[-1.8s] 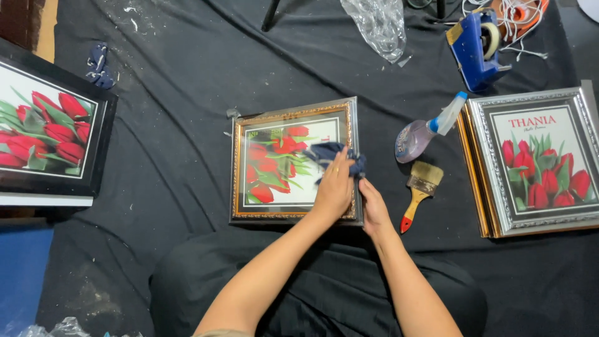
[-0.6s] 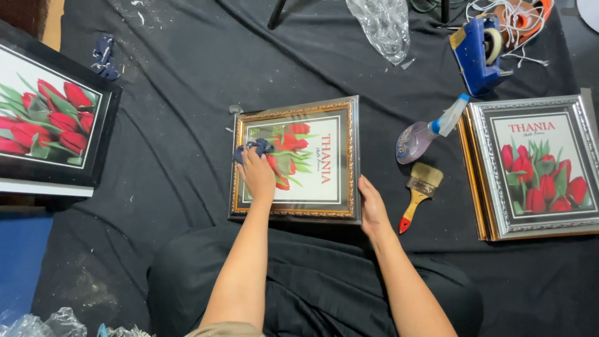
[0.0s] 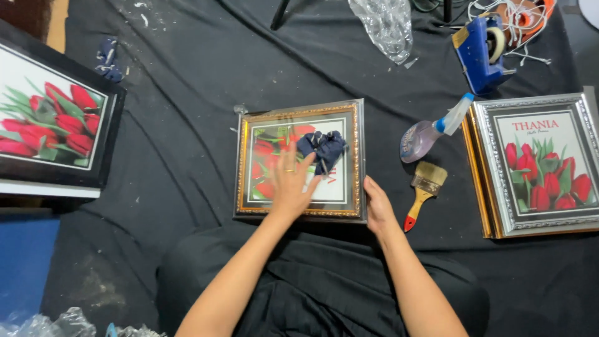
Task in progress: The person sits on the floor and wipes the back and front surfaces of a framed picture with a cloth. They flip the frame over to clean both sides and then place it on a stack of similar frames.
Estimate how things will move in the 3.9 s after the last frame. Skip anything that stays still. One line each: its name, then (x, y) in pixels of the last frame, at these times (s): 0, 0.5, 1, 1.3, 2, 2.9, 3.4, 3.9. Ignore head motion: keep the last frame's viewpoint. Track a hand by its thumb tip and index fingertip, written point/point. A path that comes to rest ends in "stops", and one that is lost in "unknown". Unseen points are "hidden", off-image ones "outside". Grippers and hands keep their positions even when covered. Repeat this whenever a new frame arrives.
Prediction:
gold-trimmed framed tulip picture: (301, 162) (302, 167) (307, 168) (307, 170) (289, 174) (286, 173) (290, 171) (299, 166)
navy cloth with white stripes: (322, 150) (322, 150) (322, 150) (322, 150) (312, 156) (254, 218) (251, 213) (322, 201)
left hand: (319, 177)/(312, 154) (258, 181)/(239, 171) (237, 168)/(237, 171) (246, 171)/(249, 163) (233, 179)/(238, 169) (230, 180)/(248, 171) (232, 174)/(250, 168) (232, 178)/(243, 172)
right hand: (362, 178)/(356, 171) (361, 180)/(359, 176) (376, 173)/(371, 171) (377, 177)/(376, 178) (316, 159)/(322, 146) (269, 220)/(252, 210) (272, 213)/(262, 204) (342, 202)/(331, 193)

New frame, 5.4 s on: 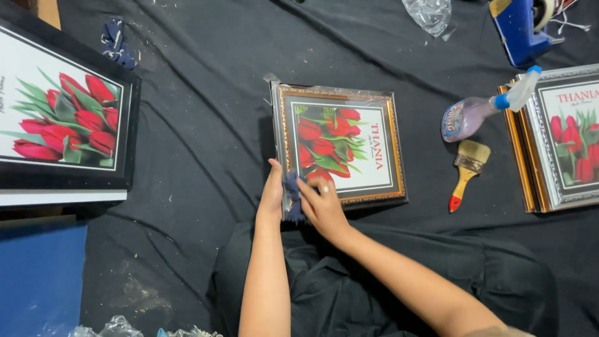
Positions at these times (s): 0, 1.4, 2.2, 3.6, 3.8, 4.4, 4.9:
navy cloth with white stripes: (296, 197) (377, 104) (286, 131) (301, 179) (367, 169) (297, 129) (282, 139)
left hand: (269, 158)/(285, 149) (278, 162)/(278, 159) (277, 161)/(276, 161) (280, 158)/(285, 153) (277, 164)/(280, 160) (278, 159)/(289, 154) (275, 159)/(286, 158)
right hand: (304, 195)/(298, 180) (377, 116)/(372, 106) (304, 149)/(288, 139) (313, 202)/(303, 185) (376, 185)/(376, 171) (292, 156)/(294, 138) (288, 164)/(288, 143)

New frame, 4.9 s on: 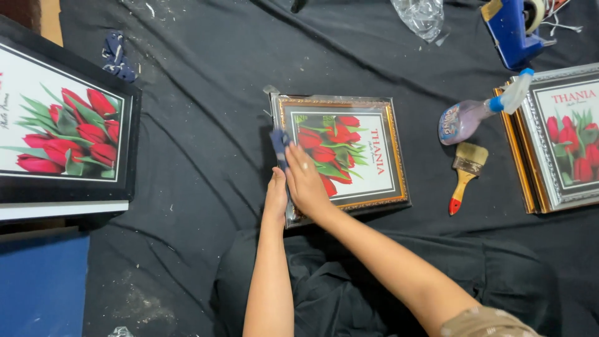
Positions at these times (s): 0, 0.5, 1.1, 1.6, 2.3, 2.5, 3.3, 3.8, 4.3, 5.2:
navy cloth with white stripes: (281, 145) (306, 170) (372, 160) (408, 152) (347, 177) (336, 171) (305, 170) (304, 184) (288, 95) (385, 94)
left hand: (274, 165)/(285, 164) (276, 157)/(280, 162) (275, 166)/(278, 168) (274, 168)/(278, 168) (274, 167)/(279, 168) (274, 168)/(278, 168) (263, 167)/(281, 149) (253, 170)/(280, 150) (290, 165)/(278, 149) (279, 173)/(272, 156)
right hand: (288, 170)/(287, 149) (313, 197)/(304, 177) (401, 145)/(403, 146) (445, 125)/(441, 124) (346, 182)/(347, 171) (321, 195)/(324, 173) (299, 205)/(286, 189) (300, 220)/(288, 202) (285, 112)/(279, 92) (383, 107)/(385, 95)

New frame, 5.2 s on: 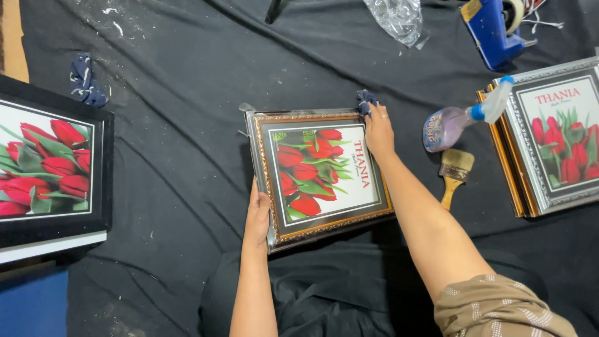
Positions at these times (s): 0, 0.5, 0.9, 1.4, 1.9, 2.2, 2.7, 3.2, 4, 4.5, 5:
gold-trimmed framed tulip picture: (321, 176) (321, 174) (320, 181) (322, 182) (324, 174) (326, 174) (327, 181) (315, 191) (344, 207) (397, 241) outside
navy cloth with white stripes: (368, 103) (391, 171) (288, 203) (326, 159) (373, 125) (300, 179) (349, 177) (399, 164) hidden hidden (393, 174)
left hand: (260, 195)/(254, 176) (257, 192)/(254, 173) (258, 197)/(258, 174) (261, 201)/(260, 178) (261, 197)/(261, 179) (260, 196)/(261, 180) (273, 199)/(277, 189) (261, 212)/(272, 199) (326, 305)/(326, 272) (304, 248)/(324, 249) (557, 228)/(549, 211)
right hand: (367, 116)/(369, 103) (386, 189)/(388, 173) (290, 230)/(280, 214) (315, 178)/(308, 165) (359, 136)/(362, 122) (309, 212)/(295, 197) (341, 203)/(336, 186) (398, 160)/(406, 144) (414, 227)/(384, 208) (489, 252)/(456, 241) outside

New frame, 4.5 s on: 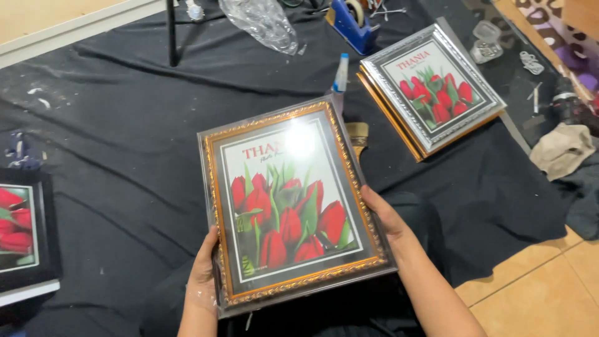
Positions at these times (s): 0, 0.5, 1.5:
gold-trimmed framed tulip picture: (292, 201) (404, 102) (442, 83)
left hand: (214, 228)/(237, 227) (382, 146)/(381, 138) (413, 107)/(404, 118)
right hand: (364, 187)/(342, 187) (508, 181)/(458, 152) (479, 114)/(486, 115)

